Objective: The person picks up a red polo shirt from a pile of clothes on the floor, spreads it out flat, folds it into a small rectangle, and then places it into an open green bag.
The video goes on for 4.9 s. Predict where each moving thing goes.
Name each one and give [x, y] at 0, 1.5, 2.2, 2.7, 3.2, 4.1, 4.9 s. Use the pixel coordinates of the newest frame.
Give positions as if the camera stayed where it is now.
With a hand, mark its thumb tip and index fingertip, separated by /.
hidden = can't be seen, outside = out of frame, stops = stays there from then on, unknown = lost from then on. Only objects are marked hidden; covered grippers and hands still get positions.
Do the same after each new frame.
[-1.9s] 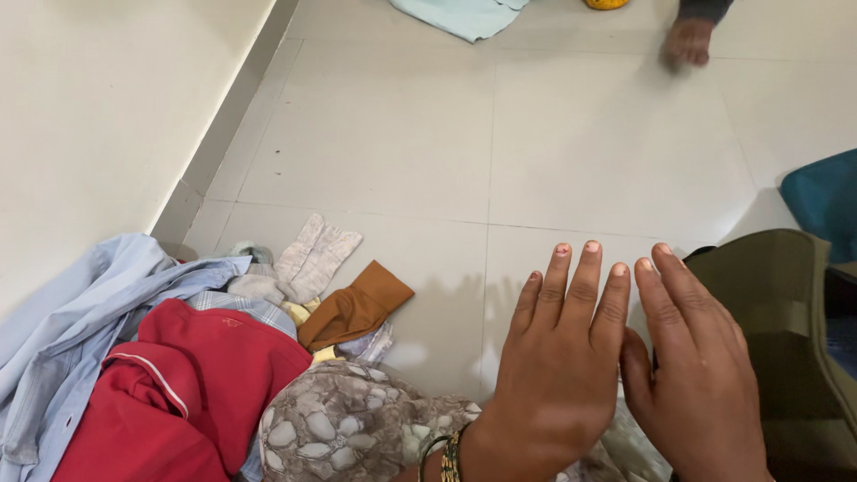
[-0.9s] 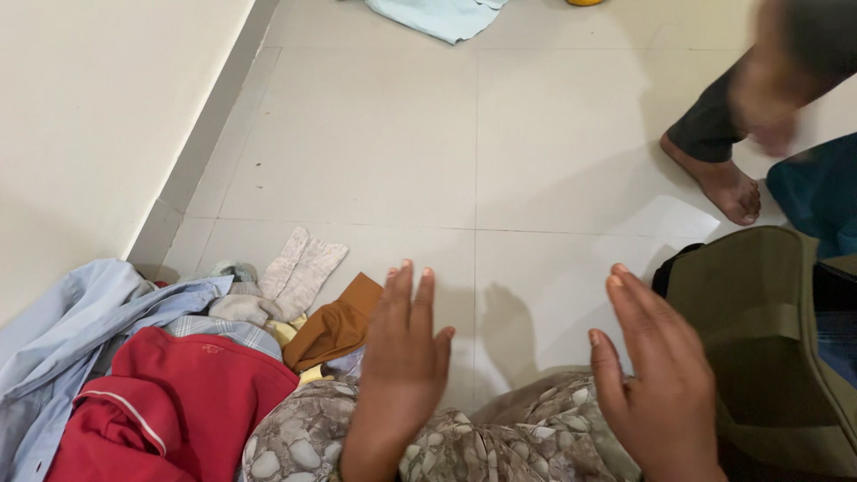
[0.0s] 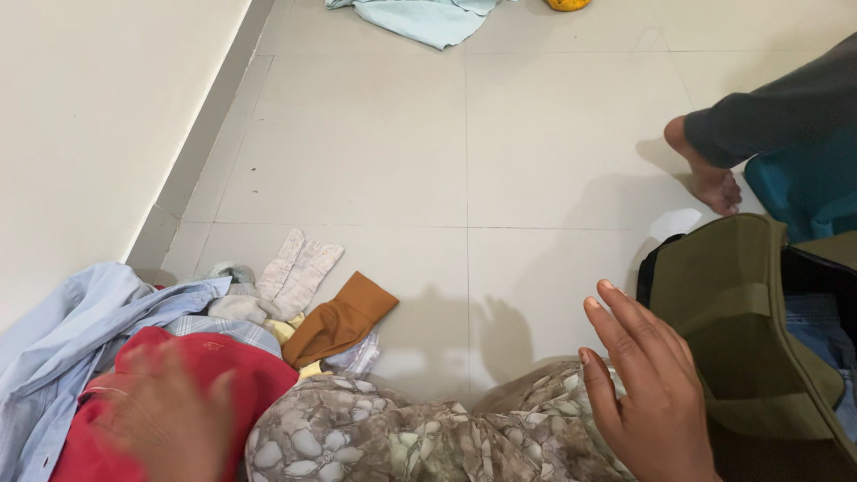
red polo shirt: [208, 382] [348, 402] [364, 353] [406, 321] [632, 257] [496, 304] [506, 342]
left hand: [230, 378]/[166, 347] outside/[450, 430] [242, 417]/[242, 381] [321, 424]/[350, 388] [260, 407]/[246, 346] [405, 306]/[394, 305] [464, 343]/[435, 344]
right hand: [586, 351]/[589, 303] [512, 345]/[496, 358] [530, 264]/[527, 262] [507, 264]/[498, 268] [821, 277]/[804, 256] [557, 288]/[551, 277] [523, 360]/[518, 350]

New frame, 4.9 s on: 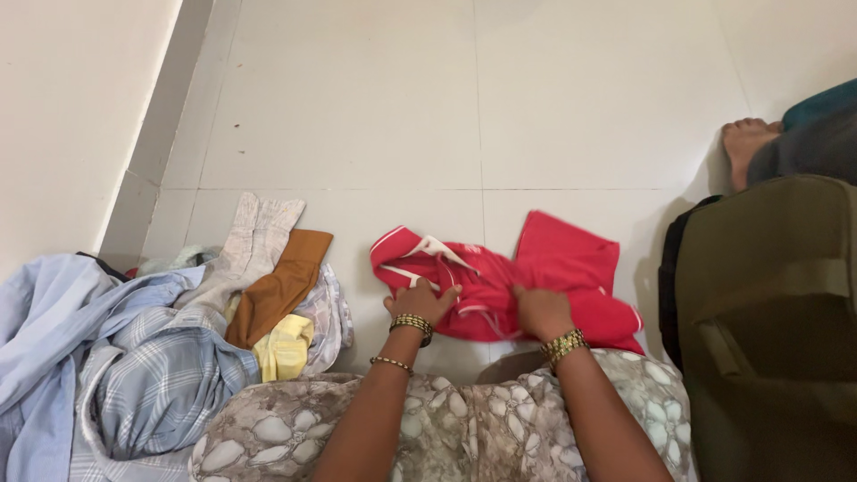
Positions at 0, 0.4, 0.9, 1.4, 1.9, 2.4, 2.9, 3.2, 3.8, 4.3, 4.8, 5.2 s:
red polo shirt: [506, 285] [514, 293] [516, 305] [517, 304] [521, 306] [514, 297] [526, 300] stops
left hand: [461, 290]/[431, 290] [468, 305]/[441, 292] [429, 287]/[434, 276] [454, 291]/[455, 287] [467, 310]/[444, 290] [460, 300]/[460, 303] [470, 292]/[470, 293] [476, 294]/[474, 288] [476, 295]/[472, 288] [477, 296]/[476, 289] stops
right hand: [524, 304]/[518, 293] [484, 294]/[488, 292] [480, 295]/[482, 284] [504, 304]/[508, 298] [468, 279]/[470, 280] [524, 275]/[524, 273] [489, 300]/[492, 296] [485, 297]/[488, 296] [486, 300]/[485, 298] [488, 299]/[487, 297] [494, 303]/[489, 303] [488, 306]/[487, 304]

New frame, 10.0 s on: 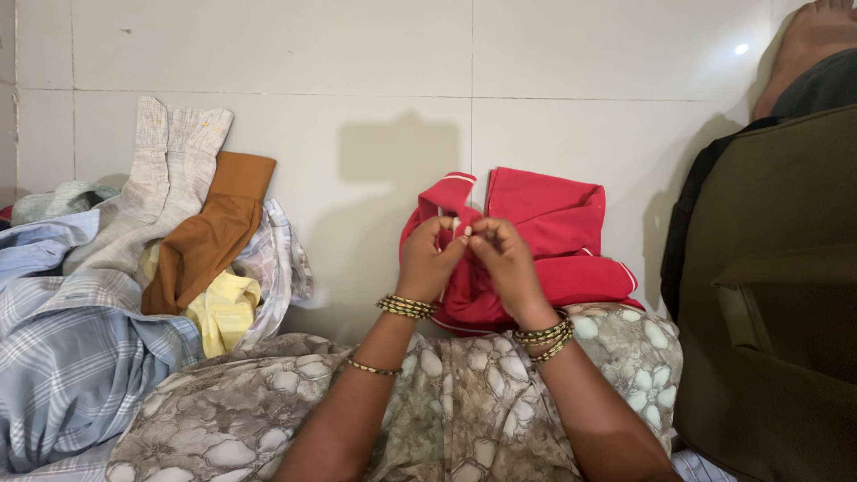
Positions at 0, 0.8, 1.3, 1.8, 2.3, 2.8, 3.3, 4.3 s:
red polo shirt: [514, 252] [505, 247] [503, 242] [503, 227] [502, 234] [489, 248] [541, 228] [466, 245]
left hand: [462, 238]/[458, 228] [414, 228]/[395, 216] [429, 251]/[415, 246] [365, 196]/[352, 173] [404, 217]/[384, 196] [427, 223]/[424, 205] [285, 159]/[305, 159] [343, 246]/[337, 241]
right hand: [472, 239]/[471, 231] [576, 201]/[597, 185] [508, 247]/[518, 233] [634, 214]/[646, 211] [618, 233]/[629, 215] [567, 227]/[585, 217] [692, 186]/[713, 187] [510, 227]/[507, 223]

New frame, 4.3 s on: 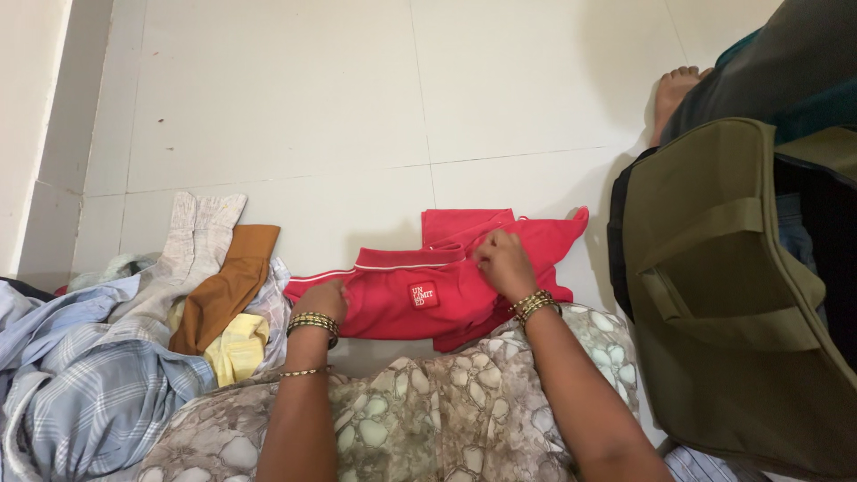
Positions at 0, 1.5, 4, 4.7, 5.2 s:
red polo shirt: [449, 284] [446, 287] [438, 117] [564, 241] [411, 232]
left hand: [346, 296]/[342, 293] [326, 313]/[324, 306] outside [407, 234]/[403, 222] [331, 289]/[303, 261]
right hand: [482, 265]/[479, 261] [467, 298]/[468, 268] [580, 136]/[573, 132] outside [458, 189]/[465, 156]

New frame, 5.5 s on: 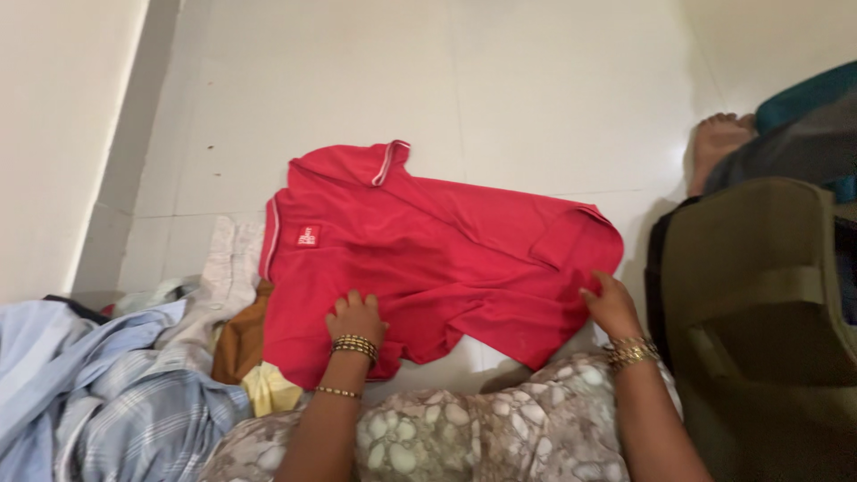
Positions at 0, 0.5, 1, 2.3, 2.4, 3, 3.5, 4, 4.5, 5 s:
red polo shirt: [431, 268] [440, 269] [445, 267] [452, 240] [454, 243] [451, 242] [453, 232] [450, 230] [453, 227] [457, 222]
left hand: [387, 326]/[369, 300] [395, 350]/[373, 337] [375, 207]/[361, 176] [408, 240]/[385, 206] [408, 238]/[385, 205] [419, 303]/[402, 269] [408, 354]/[394, 334] [410, 359]/[399, 336] [410, 322]/[399, 318] [393, 301]/[375, 294]
right hand: [580, 294]/[595, 274] [572, 274]/[585, 251] [562, 254]/[578, 244] [549, 236]/[571, 213] [548, 233]/[571, 209] [619, 286]/[629, 267] [602, 274]/[607, 254] [578, 311]/[591, 300] [584, 278]/[595, 271] [594, 276]/[598, 264]

